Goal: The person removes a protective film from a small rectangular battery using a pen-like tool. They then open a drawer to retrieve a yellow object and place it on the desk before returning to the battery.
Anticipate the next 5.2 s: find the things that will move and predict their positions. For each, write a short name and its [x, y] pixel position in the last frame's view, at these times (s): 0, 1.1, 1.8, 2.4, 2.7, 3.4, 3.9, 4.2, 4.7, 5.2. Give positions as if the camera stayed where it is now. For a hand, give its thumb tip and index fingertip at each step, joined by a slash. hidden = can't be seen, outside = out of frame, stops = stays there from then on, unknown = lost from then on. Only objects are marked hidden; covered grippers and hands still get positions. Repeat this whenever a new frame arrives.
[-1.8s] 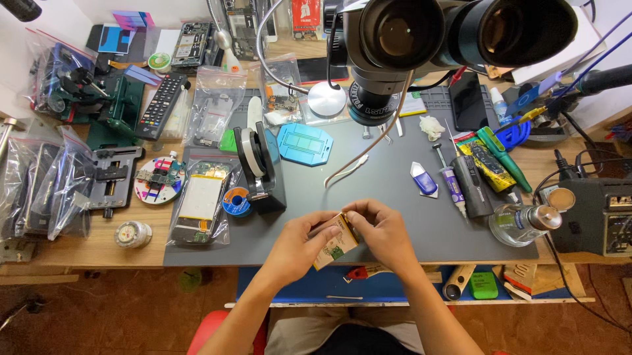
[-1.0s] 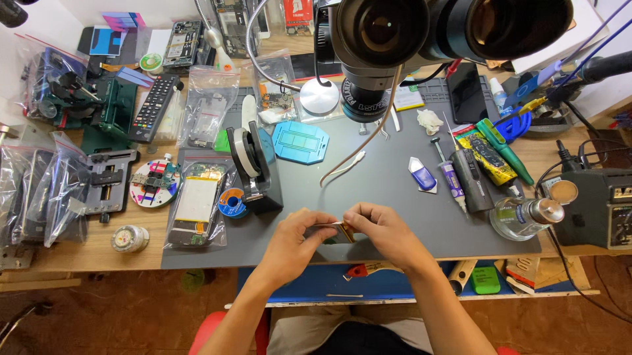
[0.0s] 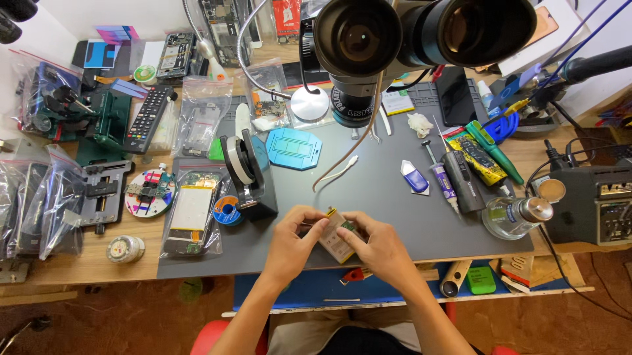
wide blue-lined drawer: [403, 286] [403, 286] [393, 286] [396, 300] [394, 312] [397, 294] stops
small white-fronted wooden drawer: hidden hidden hidden hidden hidden hidden [115, 286] [131, 282] [150, 295] [126, 313]
left hand: [327, 220]/[327, 218] [318, 220]/[319, 210] [305, 224]/[310, 218] [309, 222]/[315, 217] [310, 222]/[316, 216] [308, 238]/[311, 230] [144, 294]/[141, 280] [159, 266]/[150, 266] [148, 322]/[152, 321] [115, 337]/[116, 328]
right hand: [340, 231]/[338, 220] [355, 284]/[359, 287] [359, 303]/[366, 299] [361, 343]/[370, 343] [364, 354]/[372, 354] [373, 280]/[372, 270] [355, 228]/[350, 222] [362, 224]/[359, 217] [375, 214]/[372, 208] [392, 203]/[388, 196]

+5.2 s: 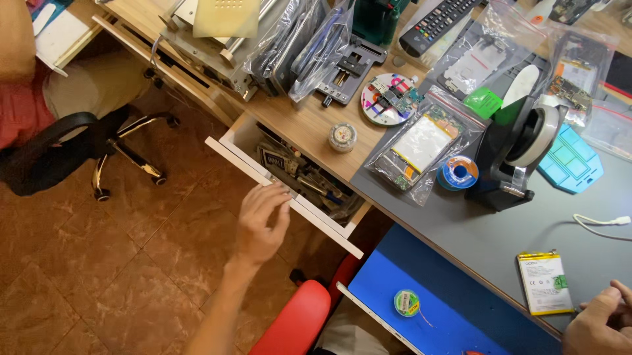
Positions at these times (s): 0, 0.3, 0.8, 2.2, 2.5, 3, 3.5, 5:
flat phone battery with yellow tape: [545, 283] [545, 283] [545, 283] [545, 283] [545, 283] [542, 283] [547, 283] [581, 329]
small white-fronted wooden drawer: [291, 187] [291, 187] [291, 187] [305, 178] [335, 187] stops
black and gold pen-like knife: [316, 189] [316, 189] [317, 185] outside outside outside outside outside
left hand: [287, 205]/[291, 198] [304, 174]/[290, 164] [297, 174]/[293, 180] [322, 213]/[316, 209] [468, 285]/[464, 284] [542, 256]/[538, 253] [550, 263]/[547, 262] [611, 308]/[606, 304]
right hand: [617, 292]/[611, 279] [611, 290]/[608, 278] [600, 286]/[600, 277] [618, 345]/[612, 325] [621, 344]/[608, 317] [574, 302]/[574, 296] [569, 295]/[573, 287] [587, 334]/[577, 301]

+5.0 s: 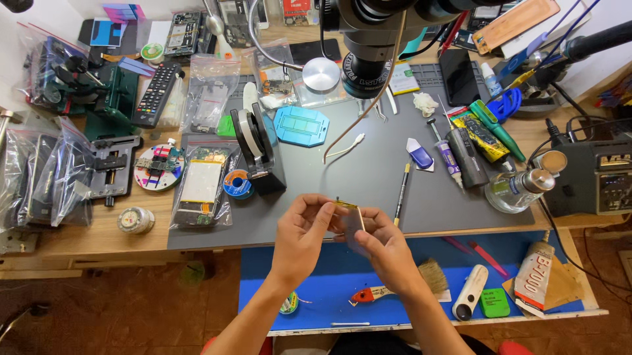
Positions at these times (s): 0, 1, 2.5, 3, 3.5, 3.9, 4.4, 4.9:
flat phone battery with yellow tape: [352, 227] [349, 235] [340, 238] [336, 241] [338, 235] [338, 238] [341, 239] [343, 241]
left hand: [330, 206]/[334, 204] [346, 220]/[354, 212] [349, 227]/[345, 213] [350, 233]/[345, 208] [345, 226]/[346, 214] [343, 222]/[344, 216] [345, 227]/[349, 220] [348, 231]/[353, 208]
right hand: [352, 228]/[349, 209] [382, 232]/[382, 221] [369, 217]/[366, 219] [354, 222]/[355, 216] [366, 224]/[362, 218] [361, 220]/[364, 219] [354, 224]/[353, 208] [366, 216]/[364, 221]

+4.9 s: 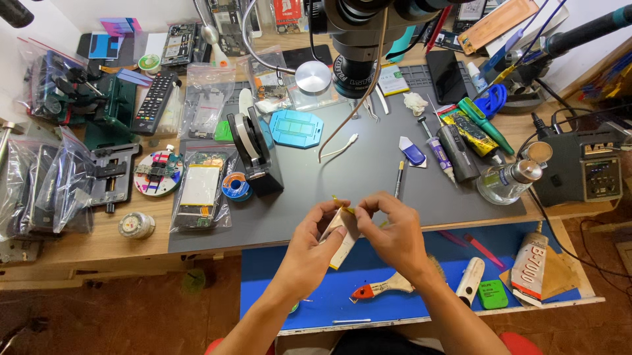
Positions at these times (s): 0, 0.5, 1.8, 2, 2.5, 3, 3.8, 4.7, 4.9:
flat phone battery with yellow tape: [341, 236] [337, 232] [341, 243] [347, 237] [356, 234] [350, 230] [349, 227] [355, 232] [357, 238]
left hand: [345, 226]/[349, 204] [343, 225]/[345, 203] [335, 234]/[340, 219] [346, 230]/[343, 205] [368, 254]/[364, 203] [364, 252]/[359, 201] [363, 254]/[355, 201] [364, 248]/[357, 204] [370, 260]/[361, 213]
right hand: [362, 211]/[360, 215] [346, 215]/[349, 207] [373, 236]/[366, 244] [370, 229]/[367, 240] [365, 225]/[365, 230] [382, 221]/[366, 206] [367, 241]/[364, 230] [377, 220]/[373, 222] [378, 221]/[368, 225]

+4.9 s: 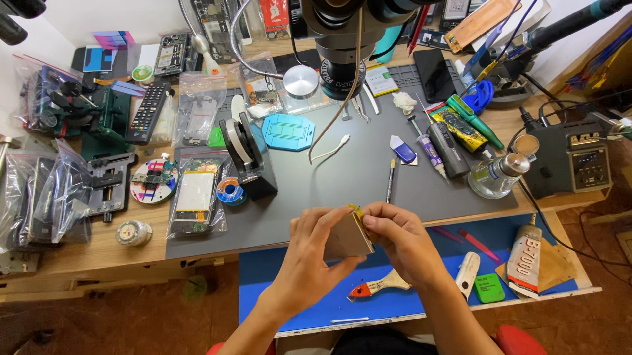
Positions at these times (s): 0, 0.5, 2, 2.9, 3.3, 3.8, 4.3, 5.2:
flat phone battery with yellow tape: [348, 236] [334, 238] [345, 249] [341, 233] [337, 234] [330, 228] [326, 225] [337, 246]
left hand: [361, 257]/[349, 211] [345, 236]/[347, 222] [351, 250]/[355, 235] [350, 245]/[344, 225] [344, 235]/[340, 218] [342, 228]/[341, 220] [342, 227]/[337, 221] [341, 224]/[342, 222]
right hand: [368, 219]/[358, 223] [353, 232]/[355, 219] [357, 234]/[363, 245] [345, 231]/[344, 240] [352, 220]/[346, 229] [355, 232]/[350, 226] [351, 226]/[353, 223] [358, 222]/[351, 227]

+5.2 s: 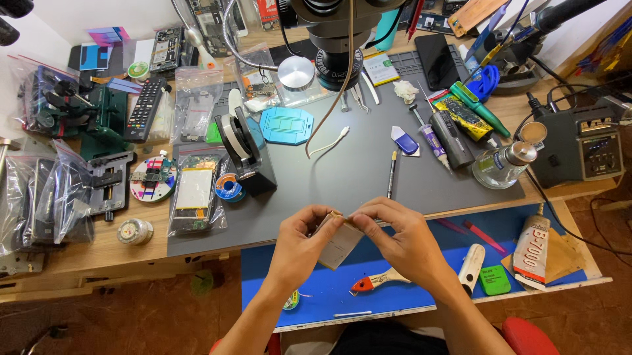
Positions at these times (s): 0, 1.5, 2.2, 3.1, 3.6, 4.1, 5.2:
flat phone battery with yellow tape: [337, 242] [338, 252] [342, 235] [331, 225] [332, 227] [329, 227] [333, 239]
left hand: [340, 220]/[342, 217] [342, 229]/[346, 217] [345, 232]/[353, 223] [321, 218]/[332, 212] [321, 217]/[332, 213] [336, 224]/[335, 214] [341, 237]/[338, 232]
right hand: [357, 218]/[350, 222] [353, 247]/[351, 245] [360, 223]/[356, 228] [343, 224]/[339, 221] [355, 221]/[351, 227] [360, 227]/[352, 225] [360, 222]/[356, 223]

